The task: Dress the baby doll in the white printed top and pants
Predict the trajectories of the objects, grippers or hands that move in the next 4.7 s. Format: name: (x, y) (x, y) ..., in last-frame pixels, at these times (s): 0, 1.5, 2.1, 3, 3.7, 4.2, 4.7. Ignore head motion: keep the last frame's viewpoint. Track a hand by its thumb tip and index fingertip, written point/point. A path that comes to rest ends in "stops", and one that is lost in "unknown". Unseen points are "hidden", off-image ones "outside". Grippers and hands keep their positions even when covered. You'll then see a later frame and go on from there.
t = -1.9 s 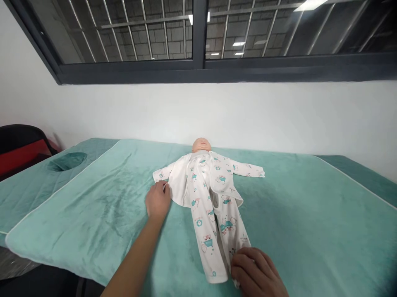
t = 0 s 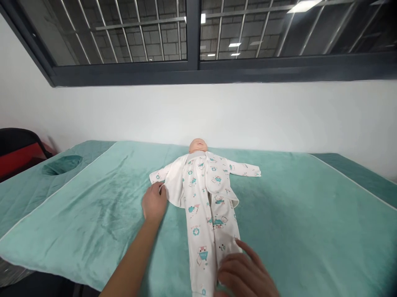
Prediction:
white printed baby pants: (210, 231) (211, 215) stops
left hand: (163, 187)/(163, 186) (196, 162)/(198, 167) (199, 149)/(203, 148) (204, 150)/(205, 152) (205, 148)/(205, 152) (204, 150)/(202, 149) (201, 151)/(202, 147)
right hand: (224, 278)/(219, 285) (205, 157)/(212, 159) (210, 155)/(211, 157) (208, 150)/(206, 152) (206, 151)/(205, 152) (204, 154)/(203, 156) (207, 150)/(206, 152)

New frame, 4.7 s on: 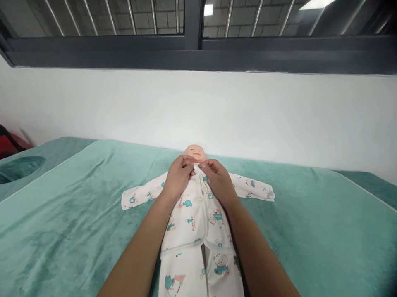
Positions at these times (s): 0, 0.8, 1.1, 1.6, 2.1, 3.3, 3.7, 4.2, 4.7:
left hand: (194, 166)/(196, 160) (197, 165)/(198, 161) (195, 166)/(199, 163) (196, 170)/(195, 176) (199, 182)/(197, 185) (202, 175)/(197, 178) (201, 177)/(198, 183) (199, 177)/(200, 172) (200, 175)/(197, 173)
right hand: (202, 166)/(202, 167) (203, 169)/(202, 165) (202, 169)/(201, 165) (199, 175)/(206, 180) (208, 184)/(213, 191) (201, 182)/(202, 178) (198, 179)/(203, 178) (200, 178)/(203, 177) (199, 182)/(202, 177)

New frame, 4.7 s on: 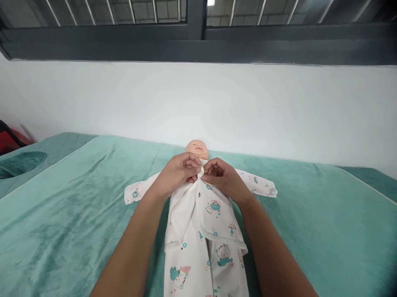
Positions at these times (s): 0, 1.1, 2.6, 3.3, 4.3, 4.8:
left hand: (203, 170)/(200, 167) (198, 204)/(198, 195) (201, 198)/(198, 198) (197, 196)/(196, 195) (197, 194)/(196, 191) (187, 222)/(186, 226)
right hand: (203, 176)/(205, 172) (201, 211)/(205, 209) (205, 195)/(203, 203) (195, 203)/(201, 203) (203, 191)/(203, 192) (221, 221)/(219, 202)

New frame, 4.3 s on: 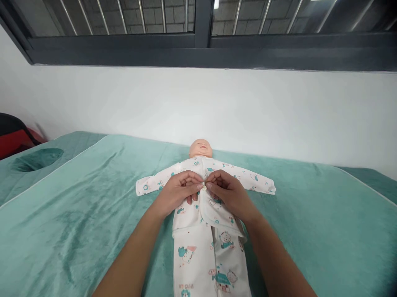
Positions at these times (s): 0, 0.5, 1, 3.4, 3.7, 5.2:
white printed baby top: (205, 193) (204, 188) (204, 185) (206, 189) (206, 189) (206, 193)
white printed baby pants: (210, 264) (210, 264) (210, 264) hidden outside outside
left hand: (203, 185)/(202, 184) (195, 210)/(194, 214) (199, 237)/(204, 232) (133, 181)/(134, 175) (133, 181)/(135, 175) outside
right hand: (208, 183)/(208, 185) (224, 210)/(223, 193) (251, 242)/(246, 243) unknown

